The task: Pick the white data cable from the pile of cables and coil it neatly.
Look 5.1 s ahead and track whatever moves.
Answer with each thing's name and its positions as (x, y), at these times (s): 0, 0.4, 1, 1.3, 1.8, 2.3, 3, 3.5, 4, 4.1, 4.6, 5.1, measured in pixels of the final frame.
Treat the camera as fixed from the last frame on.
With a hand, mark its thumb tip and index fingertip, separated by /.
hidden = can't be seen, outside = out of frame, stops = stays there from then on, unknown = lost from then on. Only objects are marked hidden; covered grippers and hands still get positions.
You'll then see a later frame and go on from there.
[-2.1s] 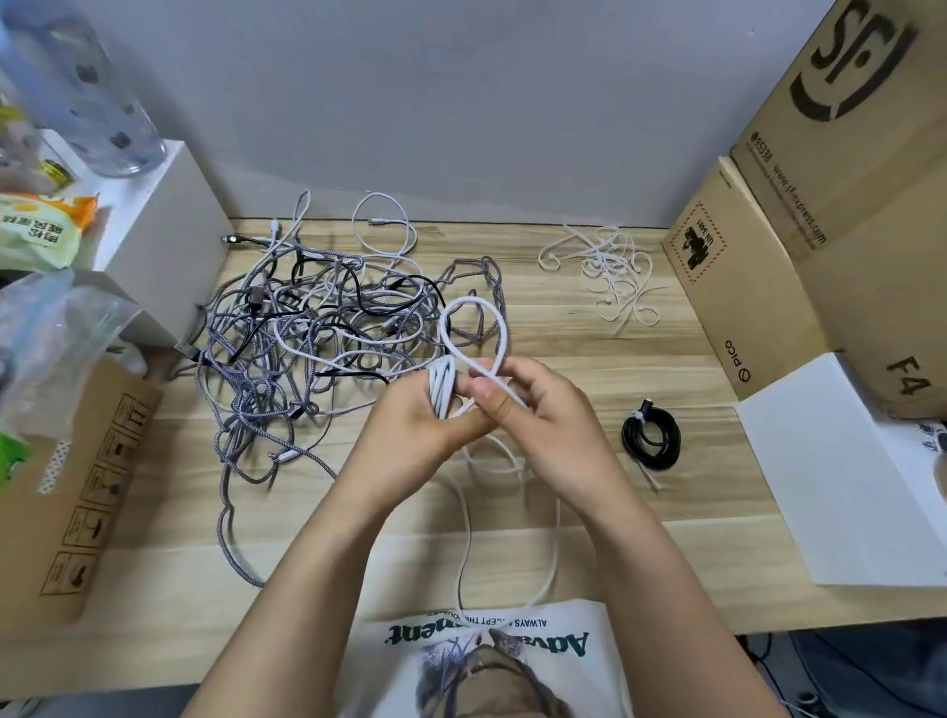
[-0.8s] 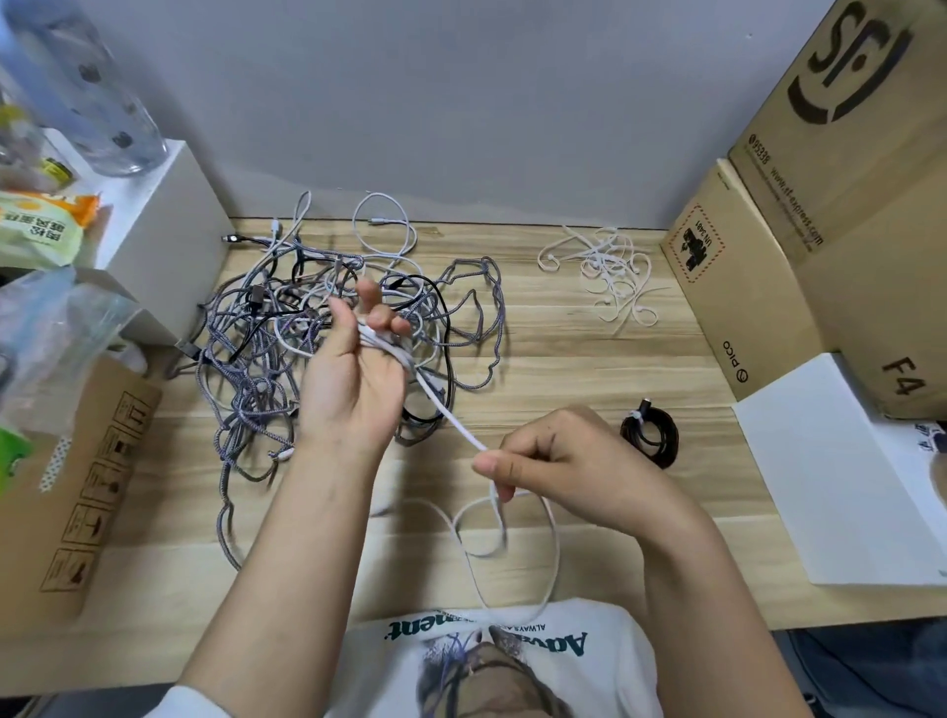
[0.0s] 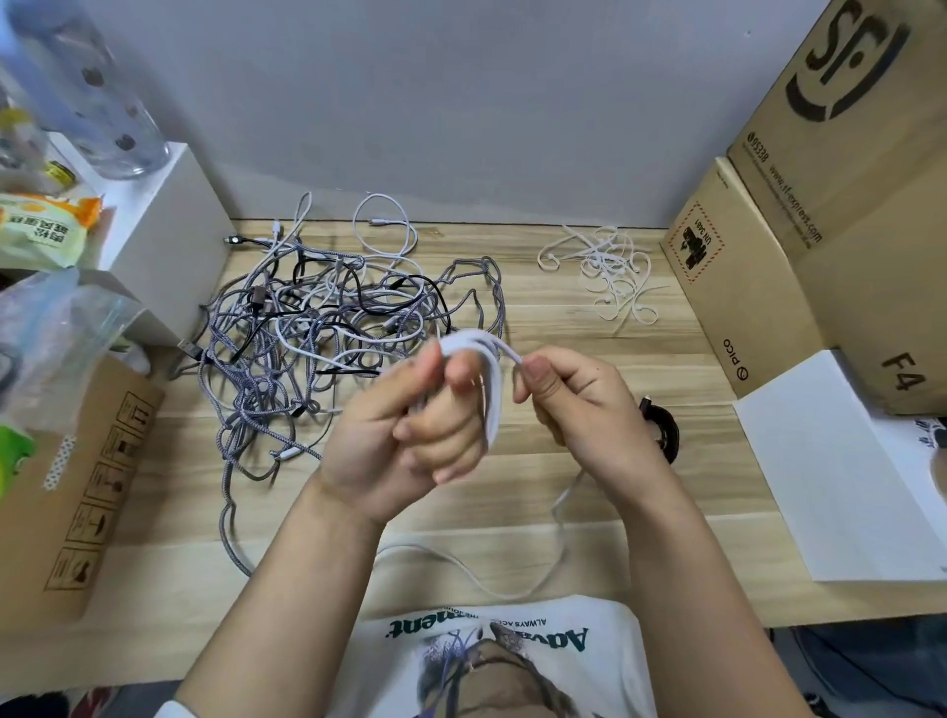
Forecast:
white data cable: (476, 370) (406, 334) (463, 405) (453, 355) (416, 355) (448, 363) (448, 358) (448, 346) (489, 423) (491, 389) (424, 325) (480, 428)
left hand: (466, 337)/(498, 367) (441, 325)/(448, 305) (471, 356)/(493, 452) (432, 280)/(453, 288) (379, 266)/(403, 256) (480, 368)/(482, 376) (471, 335)/(495, 361) (469, 328)/(498, 355) (490, 370)/(519, 461) (489, 369)/(502, 426) (467, 312)/(476, 313) (475, 359)/(504, 466)
right hand: (519, 356)/(519, 399) (455, 449)/(476, 476) (517, 401)/(530, 425) (507, 390)/(496, 414) (486, 455)/(476, 478) (572, 363)/(607, 402) (479, 390)/(485, 407) (477, 417)/(487, 447) (529, 356)/(539, 386) (533, 347)/(537, 392) (452, 427)/(470, 467) (505, 383)/(515, 412)

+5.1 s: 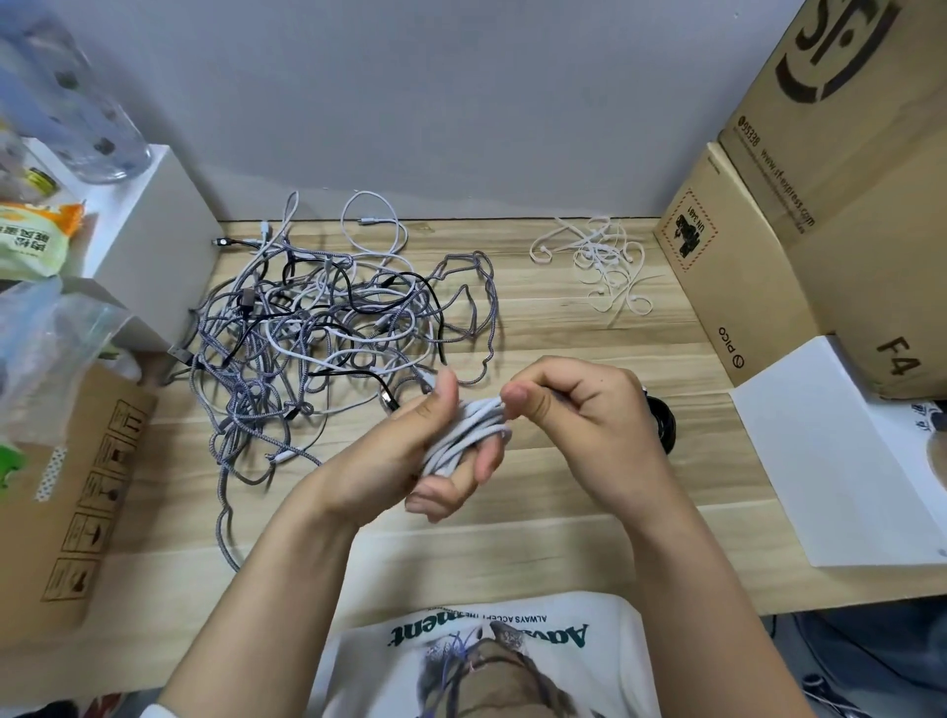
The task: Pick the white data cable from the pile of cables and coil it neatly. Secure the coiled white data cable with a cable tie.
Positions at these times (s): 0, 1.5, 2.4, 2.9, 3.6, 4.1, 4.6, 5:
white data cable: (468, 429) (509, 394) (550, 239) (513, 243) (436, 325) (515, 360) (517, 374) (522, 366)
translucent white cable tie: hidden hidden hidden (541, 242) (447, 359) (539, 420) (535, 351) (571, 325)
left hand: (459, 359)/(494, 467) (506, 359)/(493, 433) (542, 220)/(536, 267) (502, 229)/(507, 270) (465, 327)/(471, 382) (561, 388)/(527, 414) (552, 391)/(518, 425) (561, 382)/(504, 417)
right hand: (492, 382)/(503, 412) (506, 343)/(485, 398) (530, 187)/(500, 240) (534, 251)/(537, 263) (467, 345)/(469, 356) (526, 411)/(514, 400) (555, 411)/(569, 414) (592, 406)/(565, 401)

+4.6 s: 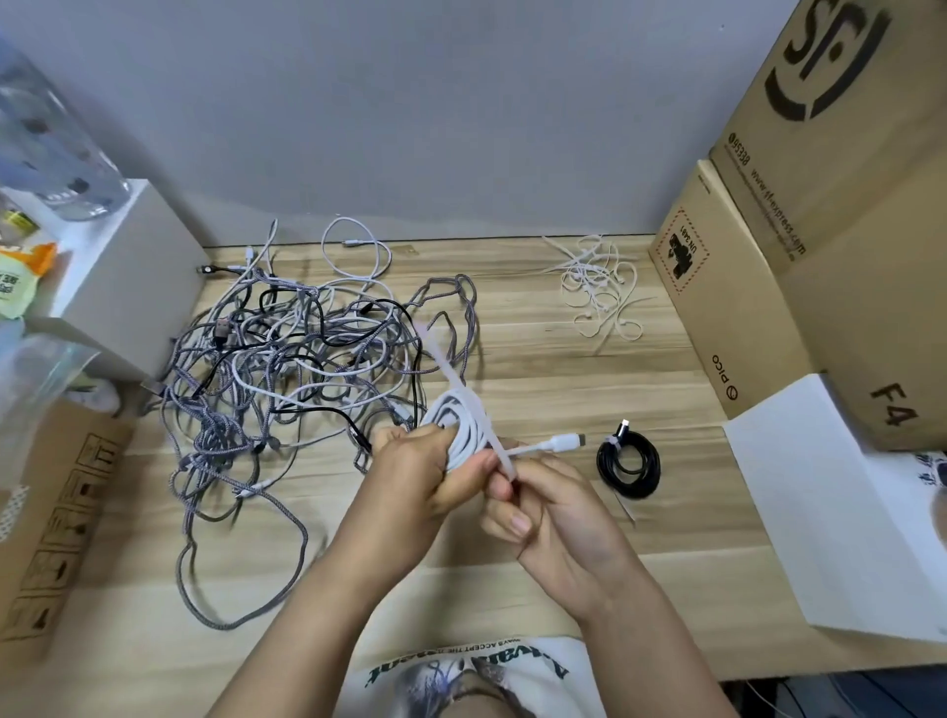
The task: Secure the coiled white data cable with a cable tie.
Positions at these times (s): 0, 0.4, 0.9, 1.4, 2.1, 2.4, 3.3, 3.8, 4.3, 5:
white data cable: (460, 425) (462, 418) (454, 421) (437, 426) (454, 465) (450, 462) (451, 453) (451, 452) (446, 450) (439, 444)
translucent white cable tie: (469, 406) (496, 386) (455, 409) (436, 389) (486, 489) (538, 416) (485, 484) (487, 483) (489, 467) (468, 464)
left hand: (489, 448)/(464, 477) (496, 441)/(448, 469) (487, 440)/(434, 479) (466, 446)/(448, 465) (491, 482)/(464, 501) (483, 478)/(456, 504) (489, 455)/(466, 489) (493, 453)/(465, 494) (475, 455)/(483, 480) (470, 445)/(472, 482)
right hand: (491, 470)/(499, 478) (506, 482)/(494, 464) (491, 462)/(479, 456) (467, 453)/(459, 498) (492, 472)/(492, 486) (518, 448)/(510, 492) (498, 520)/(528, 563) (505, 518)/(534, 556) (507, 480)/(505, 523) (476, 467)/(470, 517)

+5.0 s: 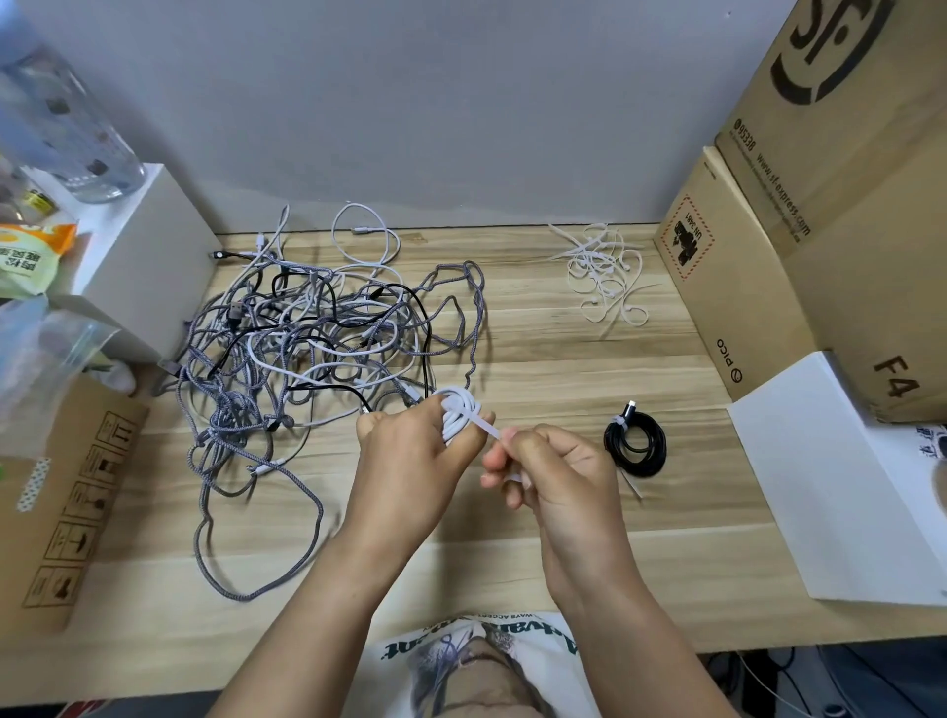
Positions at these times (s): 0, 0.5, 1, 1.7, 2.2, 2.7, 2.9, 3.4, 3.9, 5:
white data cable: (457, 412) (460, 419) (490, 462) (476, 451) (475, 432) (466, 430) (472, 444) (511, 493) (532, 470) (543, 427)
translucent white cable tie: (487, 428) (472, 442) (522, 529) (516, 419) (514, 428) (513, 423) (567, 368) (558, 354) (642, 322) (598, 426)
left hand: (486, 414)/(490, 446) (494, 415)/(460, 463) (522, 478)/(484, 473) (497, 467)/(472, 485) (479, 418)/(475, 461) (459, 372)/(460, 405) (488, 386)/(480, 412) (512, 417)/(548, 454) (523, 403)/(546, 440) (559, 420)/(586, 448)
right hand: (494, 432)/(492, 473) (461, 447)/(467, 502) (470, 424)/(470, 424) (583, 358)/(586, 366) (576, 371)/(581, 387) (591, 373)/(584, 393) (563, 366)/(524, 394) (569, 376)/(541, 426) (626, 327)/(599, 373) (696, 346)/(681, 385)

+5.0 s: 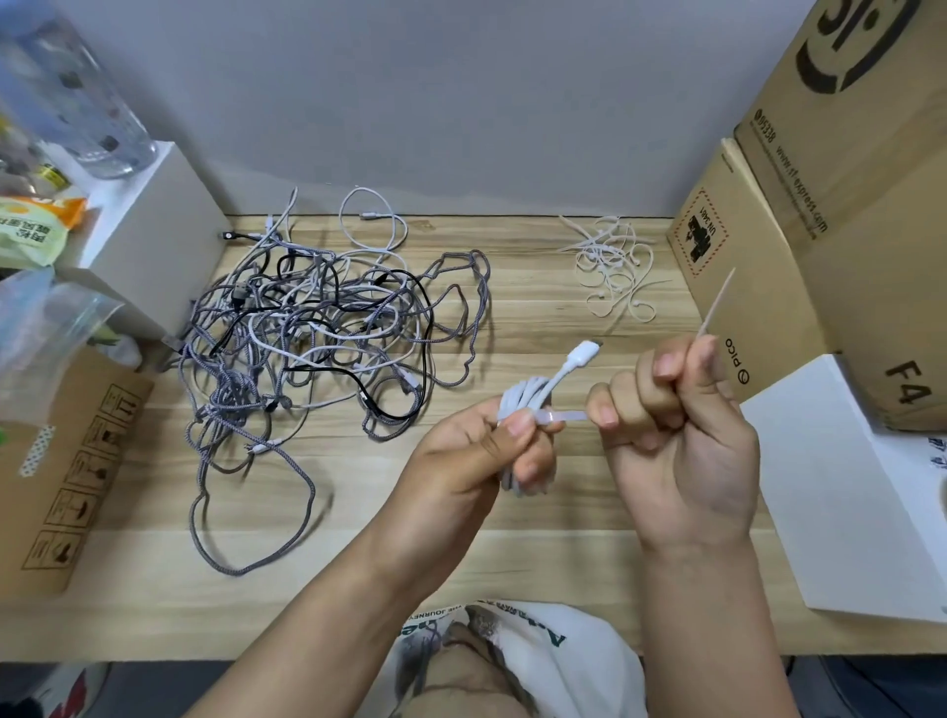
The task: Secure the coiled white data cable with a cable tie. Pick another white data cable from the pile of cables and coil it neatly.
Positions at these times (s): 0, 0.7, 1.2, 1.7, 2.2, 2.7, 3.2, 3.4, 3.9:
white data cable: (524, 415) (504, 408) (498, 454) (504, 460) (484, 471) (494, 484) (504, 495) (503, 488) (548, 468)
translucent white cable tie: (580, 416) (554, 428) (532, 467) (535, 471) (536, 463) (477, 458) (425, 454) (506, 465) (536, 441)
left hand: (541, 408)/(566, 438) (495, 425)/(540, 435) (487, 462)/(523, 492) (494, 477)/(520, 501) (486, 525)/(484, 497) (506, 540)/(535, 510) (520, 532)/(491, 539) (527, 488)/(506, 455) (547, 454)/(544, 455)
right hand: (686, 339)/(666, 377) (606, 375)/(648, 428) (539, 454)/(584, 501) (530, 465)/(595, 503) (472, 466)/(494, 435) (436, 474)/(437, 492) (488, 496)/(476, 467) (505, 495)/(499, 442) (554, 456)/(554, 439)

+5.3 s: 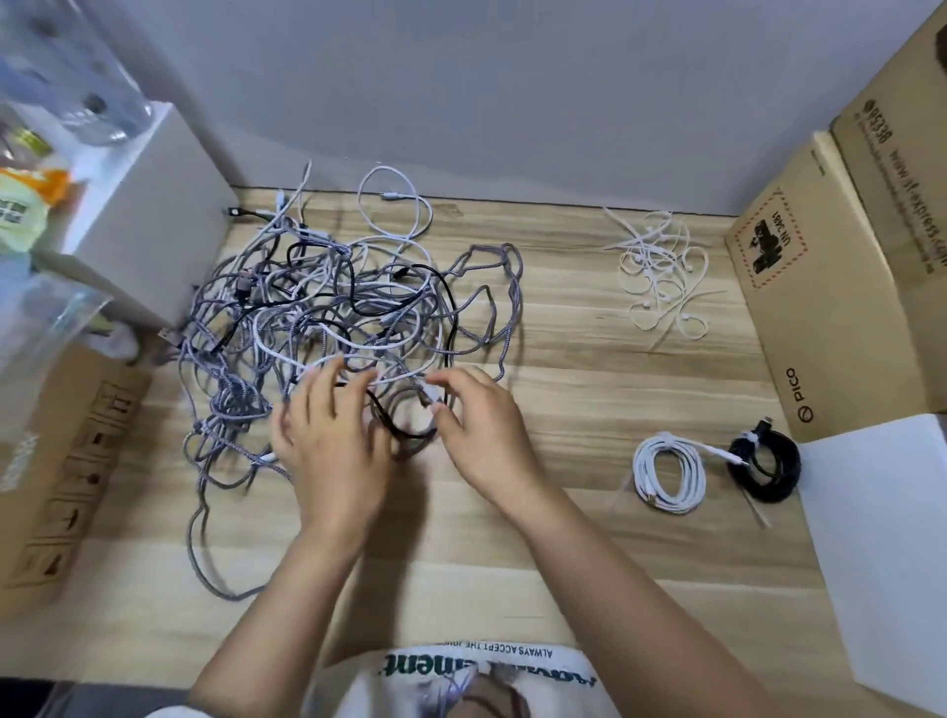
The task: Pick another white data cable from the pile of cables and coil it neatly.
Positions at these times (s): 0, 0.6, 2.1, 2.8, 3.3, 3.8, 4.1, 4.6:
white data cable: (333, 348) (387, 328) (461, 450) (469, 408) (469, 476) (469, 513) (496, 517) (532, 517)
left hand: (376, 425)/(371, 377) (373, 451)/(355, 387) (426, 381)/(449, 385) (415, 333)/(412, 344) (377, 306)/(372, 303) (418, 340)/(448, 365) (485, 392)/(514, 385) (468, 425)/(463, 413)
right hand: (440, 405)/(425, 375) (431, 324)/(417, 348) (479, 439)/(484, 392) (498, 437)/(496, 469) (541, 523)/(558, 554) (434, 434)/(436, 453) (465, 479)/(484, 527) (515, 525)/(511, 565)

